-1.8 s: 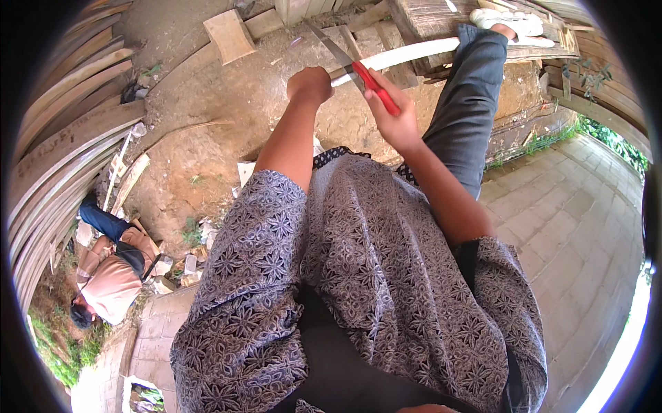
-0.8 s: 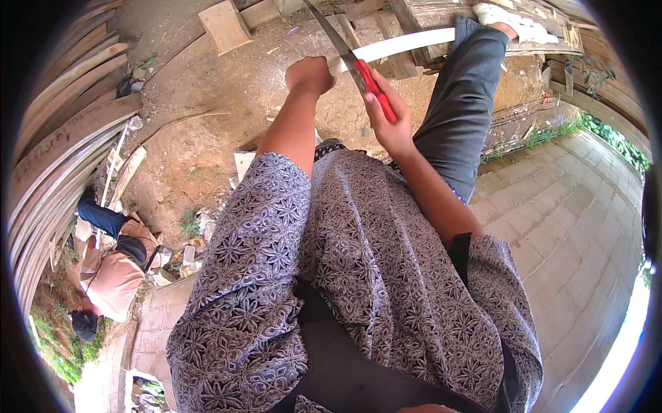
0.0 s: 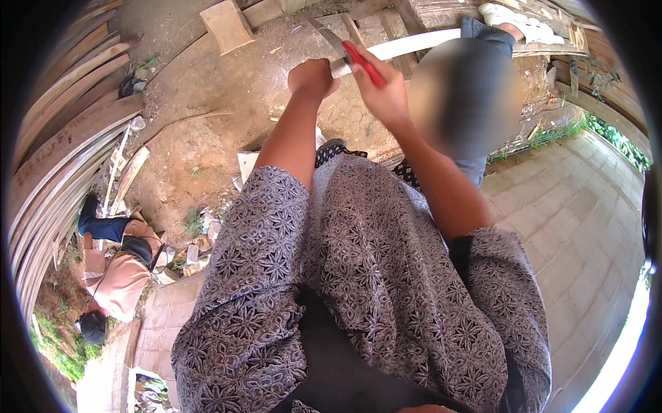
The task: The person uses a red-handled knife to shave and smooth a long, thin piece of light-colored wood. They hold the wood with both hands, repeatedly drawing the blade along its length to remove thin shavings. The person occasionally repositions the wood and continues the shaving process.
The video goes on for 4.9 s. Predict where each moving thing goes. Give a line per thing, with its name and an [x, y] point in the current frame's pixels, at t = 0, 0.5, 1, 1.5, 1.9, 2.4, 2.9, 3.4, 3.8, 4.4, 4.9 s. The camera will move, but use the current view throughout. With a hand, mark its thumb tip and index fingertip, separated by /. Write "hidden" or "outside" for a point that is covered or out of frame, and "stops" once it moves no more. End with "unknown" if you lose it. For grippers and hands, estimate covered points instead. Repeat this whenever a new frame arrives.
red-handled hand saw: [351, 53] [406, 132] [356, 65] [371, 87] [369, 50] [379, 18] [398, 69] [391, 75] [394, 88] [364, 56] [373, 67]
long pale wood strip: [429, 38] [429, 40] [434, 41] [432, 41] [439, 37] [394, 51] [436, 42] [436, 42] [434, 40] [438, 44] [440, 44]
left hand: [331, 80]/[324, 73] [331, 79]/[323, 71] [334, 73]/[327, 72] [334, 79]/[326, 70] [335, 82]/[325, 70] [347, 65]/[329, 69] [340, 64]/[321, 76] [341, 64]/[322, 75] [336, 60]/[322, 76] [335, 58]/[325, 76] [345, 80]/[328, 87]
right hand: [355, 71]/[359, 54] [425, 171]/[430, 138] [349, 85]/[355, 60] [381, 127]/[392, 99] [370, 40]/[369, 21] outside [426, 88]/[412, 68] [416, 101]/[404, 82] [421, 124]/[423, 89] [373, 69]/[375, 51] [382, 95]/[387, 73]

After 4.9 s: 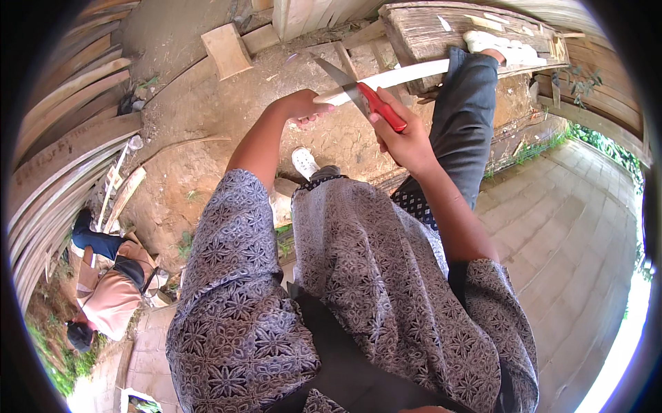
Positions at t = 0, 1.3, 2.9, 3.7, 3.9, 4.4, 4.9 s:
red-handled hand saw: [362, 93] [371, 109] [350, 77] [360, 47] [383, 98] [382, 116] [387, 130]
long pale wood strip: [422, 69] [416, 74] [415, 69] [441, 71] [424, 70] [424, 76] [423, 76]
left hand: [336, 107]/[320, 115] [329, 107]/[310, 105] [326, 106]/[306, 101] [327, 108]/[307, 104] [328, 109]/[305, 102] [337, 118]/[314, 118] [337, 117]/[315, 117]
right hand: [371, 118]/[375, 99] [384, 133]/[389, 116] [354, 82]/[354, 72] [370, 53]/[369, 39] [395, 122]/[400, 103] [393, 142]/[399, 120] [402, 158]/[407, 132]

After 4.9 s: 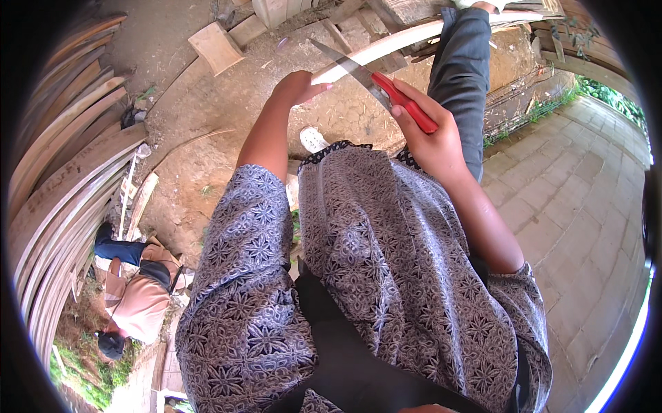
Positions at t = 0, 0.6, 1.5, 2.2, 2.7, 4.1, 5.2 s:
red-handled hand saw: [374, 84] [352, 60] [342, 50] [522, 101] [534, 162] [444, 101] [378, 100]
short pale wood piece: hidden hidden hidden [377, 18] outside stops
left hand: [333, 87]/[312, 91] [333, 86]/[310, 87] [337, 96]/[319, 95] [380, 15]/[371, 18] outside [341, 84]/[318, 84] [337, 87]/[315, 91]
right hand: [395, 109]/[397, 83] [368, 70]/[366, 58] [355, 70]/[355, 54] [539, 158]/[540, 138] [534, 211]/[538, 199] [483, 160]/[483, 132] [404, 131]/[399, 108]

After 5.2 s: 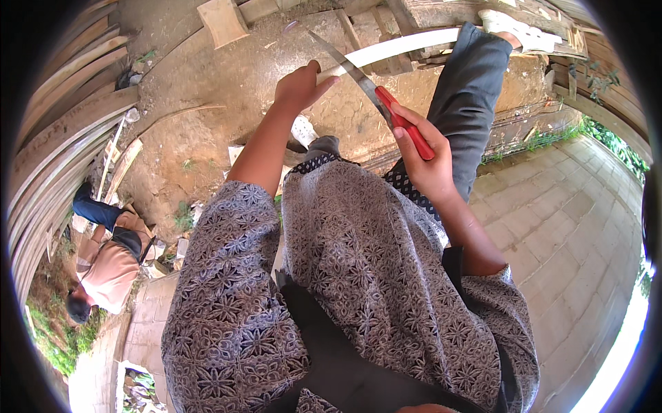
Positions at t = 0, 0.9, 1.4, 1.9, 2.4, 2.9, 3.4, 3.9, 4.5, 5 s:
red-handled hand saw: [376, 95] [345, 53] [418, 147] [404, 122] [363, 74] [377, 94] [354, 68] [356, 73] [350, 65] [351, 60]
right hand: [397, 130]/[396, 106] [351, 70]/[351, 52] [443, 198]/[446, 168] [431, 163]/[434, 133] [374, 109]/[378, 83] [395, 125]/[394, 99] [364, 102]/[370, 80] [373, 103]/[373, 79] [359, 105]/[366, 81] [363, 84]/[367, 61]

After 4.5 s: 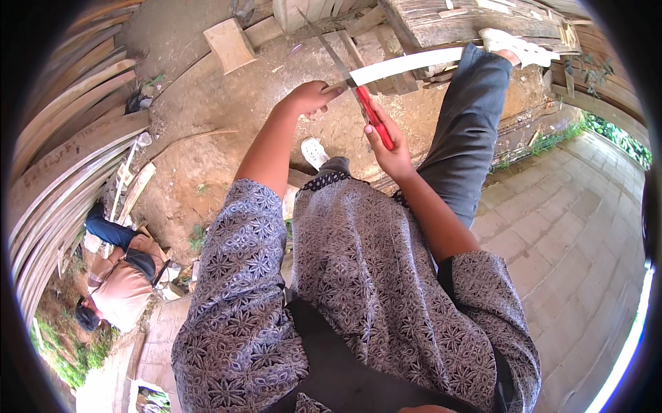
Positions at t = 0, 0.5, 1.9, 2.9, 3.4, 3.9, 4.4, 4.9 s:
red-handled hand saw: [356, 89] [357, 85] [537, 138] [465, 264] [464, 235] [455, 212] [462, 213] [499, 196]
long pale wood strip: [432, 57] [431, 57] [442, 54] [467, 44] [470, 44] [524, 61] [522, 47] [522, 47]
short pale wood piece: hidden hidden [344, 57] [368, 52] [371, 69] [494, 72] [509, 66] [422, 2]
left hand: [343, 91]/[328, 102] [342, 91]/[328, 95] [357, 73]/[336, 55] [364, 76]/[355, 56] [372, 84]/[360, 65] [492, 60]/[501, 60] [515, 63]/[513, 60] [427, 11]/outside
right hand: [367, 128]/[372, 104] [370, 108]/[372, 85] [544, 190]/[552, 171] [463, 276]/[469, 270] [468, 244]/[471, 238] [459, 210]/[456, 205] [469, 219]/[468, 213] [486, 215]/[482, 213]

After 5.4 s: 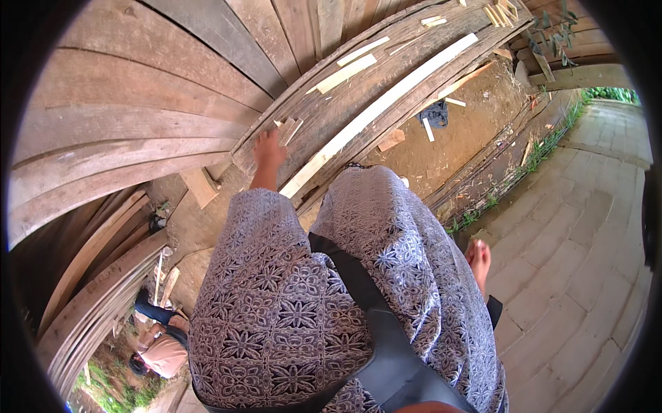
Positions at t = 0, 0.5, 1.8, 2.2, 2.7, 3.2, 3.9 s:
red-handled hand saw: [471, 248] [516, 131] [488, 213] [472, 270] [460, 226] [441, 199] [447, 221]
short pale wood piece: [294, 131] [291, 132] [395, 67] [445, 36] stops
short pale wood piece: [284, 129] [279, 133] [385, 66] [435, 33] stops
left hand: [286, 149]/[275, 130] [283, 151]/[275, 140] [384, 80]/[373, 68] [437, 48]/[419, 22] [367, 133]/[372, 127] [264, 237]/[262, 225] outside/[346, 412]
right hand: [480, 240]/[473, 242] [476, 388]/[511, 249] [494, 213]/[492, 213] [475, 263]/[478, 263] [474, 227]/[476, 223] [457, 191]/[456, 186] [439, 207]/[441, 214]

